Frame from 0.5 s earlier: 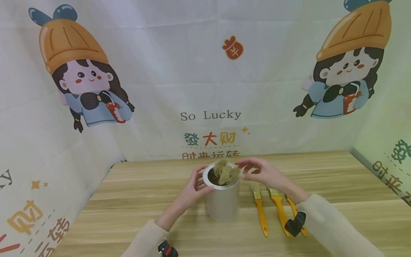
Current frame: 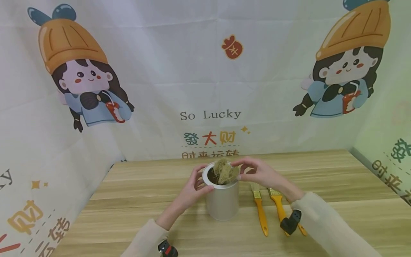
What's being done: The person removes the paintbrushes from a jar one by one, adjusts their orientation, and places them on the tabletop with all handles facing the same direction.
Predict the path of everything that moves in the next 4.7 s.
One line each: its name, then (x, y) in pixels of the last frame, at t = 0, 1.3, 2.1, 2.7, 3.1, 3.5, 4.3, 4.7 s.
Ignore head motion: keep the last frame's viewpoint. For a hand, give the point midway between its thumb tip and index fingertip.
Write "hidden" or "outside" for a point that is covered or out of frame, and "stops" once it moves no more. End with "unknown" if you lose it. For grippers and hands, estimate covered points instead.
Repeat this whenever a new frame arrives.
paintbrush with orange handle: hidden (228, 171) (227, 169) (236, 165) (241, 158) (250, 150) (275, 162) (285, 170)
right hand: (227, 168) (228, 167) (228, 159) (234, 148) (242, 137) (254, 126) (267, 131) (272, 136)

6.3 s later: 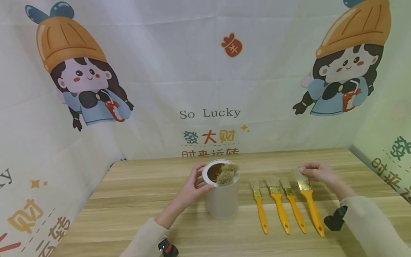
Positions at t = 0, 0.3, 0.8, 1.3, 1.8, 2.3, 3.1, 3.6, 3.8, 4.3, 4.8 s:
right hand: (287, 165) (287, 169) (288, 173) (289, 171) (284, 165) (267, 171) (246, 181) (237, 173) (234, 168) (227, 166) (227, 165)

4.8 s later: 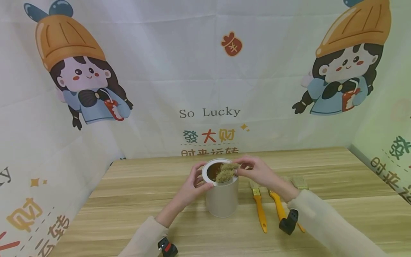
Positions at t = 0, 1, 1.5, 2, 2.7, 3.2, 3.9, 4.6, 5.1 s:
wide paintbrush with orange handle: (229, 167) (229, 164) (231, 164) (236, 157) (252, 147) (265, 151) (286, 168) (307, 181) (319, 188)
right hand: (227, 164) (230, 153) (236, 147) (245, 139) (263, 132) (272, 134) (280, 143) (293, 150) (301, 158)

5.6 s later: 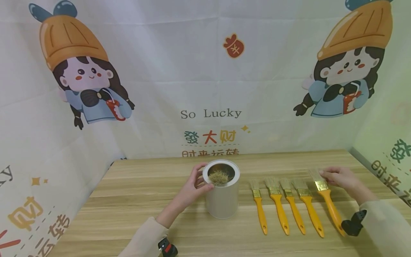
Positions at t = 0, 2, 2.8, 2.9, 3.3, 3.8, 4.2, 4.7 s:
right hand: (307, 170) (307, 167) (275, 167) (271, 168) (259, 174) (245, 177) (233, 173) (221, 174)

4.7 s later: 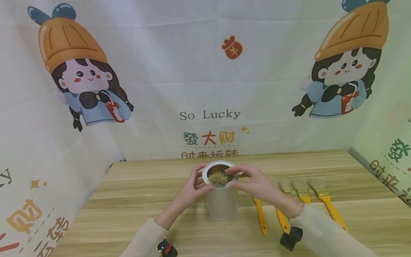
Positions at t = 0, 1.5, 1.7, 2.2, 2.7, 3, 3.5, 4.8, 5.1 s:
wide paintbrush with orange handle: (218, 178) (216, 179) (218, 176) (226, 167) (231, 163) (235, 154) (247, 143) (299, 168) (316, 177)
right hand: (221, 175) (216, 176) (218, 170) (225, 154) (233, 141) (240, 132) (255, 123) (291, 139) (303, 144)

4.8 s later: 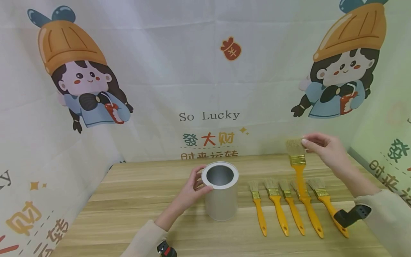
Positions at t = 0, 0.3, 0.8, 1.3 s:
wide paintbrush with orange handle: (299, 168) (315, 177) (338, 185) (351, 194)
right hand: (290, 140) (302, 144) (317, 151) (328, 161)

